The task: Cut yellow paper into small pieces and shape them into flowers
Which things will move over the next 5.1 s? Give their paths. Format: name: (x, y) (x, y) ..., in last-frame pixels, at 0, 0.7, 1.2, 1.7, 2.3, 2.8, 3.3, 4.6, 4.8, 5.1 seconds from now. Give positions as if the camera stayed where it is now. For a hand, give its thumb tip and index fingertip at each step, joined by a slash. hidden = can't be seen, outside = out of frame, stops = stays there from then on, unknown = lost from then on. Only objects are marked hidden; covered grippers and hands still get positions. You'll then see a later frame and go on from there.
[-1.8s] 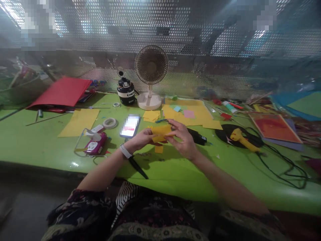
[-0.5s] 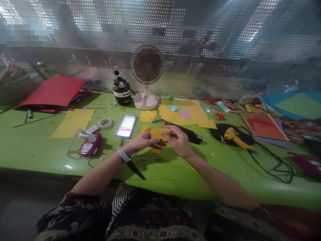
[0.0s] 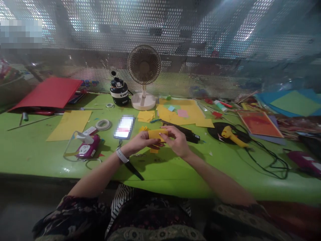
folded yellow paper: (157, 135) (157, 136) (158, 135) (157, 132) (155, 133) (157, 133) (158, 134) (152, 143) stops
black stapler: (190, 135) (190, 135) (190, 135) (190, 135) (190, 135) (190, 135) (190, 135) (190, 135) (179, 132) (187, 129)
left hand: (160, 141)/(161, 140) (160, 141)/(162, 140) (161, 141)/(160, 145) (160, 137)/(157, 143) (159, 141)/(158, 142) (156, 140)/(153, 145) (157, 141)/(153, 146) (155, 140)/(152, 143) stops
right hand: (161, 135)/(162, 134) (162, 131)/(164, 136) (162, 131)/(165, 136) (157, 137)/(160, 138) (159, 140)/(163, 142) (160, 141)/(164, 141) (161, 143)/(165, 143) (177, 123)/(176, 122) (181, 134)/(181, 127) (187, 129)/(186, 124)

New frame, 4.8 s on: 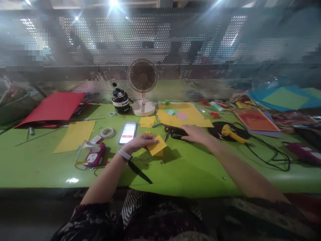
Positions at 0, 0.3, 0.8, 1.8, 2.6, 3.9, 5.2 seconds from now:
folded yellow paper: (157, 146) (158, 146) (157, 147) (155, 135) stops
black stapler: (181, 133) (188, 131) (194, 131) stops
black scissors: (168, 133) (168, 133) (167, 133) (175, 139) stops
left hand: (159, 143)/(155, 146) (159, 142)/(155, 146) (159, 144)/(155, 146) (157, 135)/(154, 135) (158, 134)/(157, 135) stops
right hand: (182, 136)/(182, 130) (188, 131)/(187, 126) (172, 131)/(167, 131) (173, 143)/(176, 143) (170, 151)/(171, 151) stops

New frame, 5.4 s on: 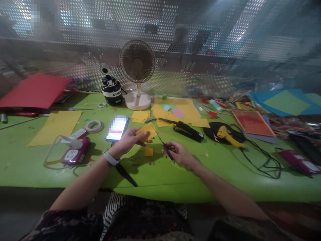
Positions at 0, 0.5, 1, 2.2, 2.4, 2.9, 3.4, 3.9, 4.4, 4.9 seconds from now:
folded yellow paper: (147, 132) (147, 132) (148, 134) (147, 139) (147, 140) (139, 134) (132, 147) (137, 152) stops
black scissors: (165, 146) (164, 146) (164, 147) (162, 149) (161, 150) (171, 144) (173, 140) (173, 144) (173, 146) (164, 145)
thin yellow paper strip: hidden hidden hidden hidden hidden hidden hidden (143, 136) (148, 141) (147, 140)
left hand: (149, 133)/(150, 134) (149, 133)/(149, 134) (150, 135)/(150, 135) (148, 137)/(152, 128) (148, 138)/(152, 130) (142, 130)/(143, 124) (140, 140)/(138, 141) (142, 138)/(143, 139) (149, 142)/(147, 142) (147, 143)/(147, 144)
right hand: (161, 152)/(164, 151) (163, 151)/(165, 152) (162, 151)/(165, 151) (162, 151)/(164, 155) (161, 151)/(164, 155) (167, 142)/(169, 144) (173, 143)/(176, 140) (175, 145)/(179, 146) (174, 146)/(176, 146) (160, 124)/(158, 125)

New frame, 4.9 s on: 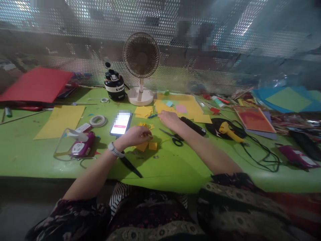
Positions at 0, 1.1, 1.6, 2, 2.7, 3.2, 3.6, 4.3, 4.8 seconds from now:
thin yellow paper strip: (151, 135) (153, 131) (149, 123) (147, 122) (157, 126) (158, 128) (158, 129) (158, 129) (150, 121)
blue pen-like craft tool: (153, 116) (153, 116) (152, 115) (159, 110) (163, 123) (163, 126) (162, 127) (163, 130) (170, 118)
left hand: (152, 138)/(151, 139) (153, 136)/(153, 139) (148, 122)/(149, 124) (146, 120)/(148, 122) (155, 128)/(155, 131) (157, 131)/(156, 134) (158, 131)/(157, 132) (157, 131)/(157, 132) (149, 122)/(149, 123)
right hand: (163, 120)/(161, 121) (158, 133)/(158, 136) (156, 116)/(152, 116) (160, 111)/(158, 110) (159, 125)/(159, 128) (159, 126)/(161, 128) (159, 126)/(160, 128) (160, 126)/(160, 128) (167, 121)/(166, 114)

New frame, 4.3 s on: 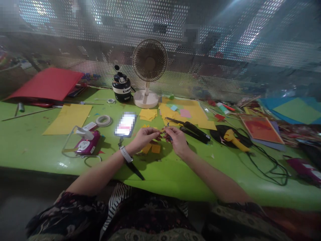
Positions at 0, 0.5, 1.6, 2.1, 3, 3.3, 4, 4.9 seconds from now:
thin yellow paper strip: (162, 131) (155, 124) (158, 126) (158, 126) stops
blue pen-like craft tool: (167, 133) (175, 121) (165, 132) stops
left hand: (161, 134)/(161, 135) (154, 124)/(153, 125) (157, 129)/(157, 128) stops
right hand: (164, 129)/(164, 131) (171, 125)/(171, 117) (164, 134)/(159, 130) (165, 133)/(159, 130) (164, 136)/(158, 134) (163, 135)/(157, 134) (163, 137)/(156, 130) (163, 136)/(157, 131)

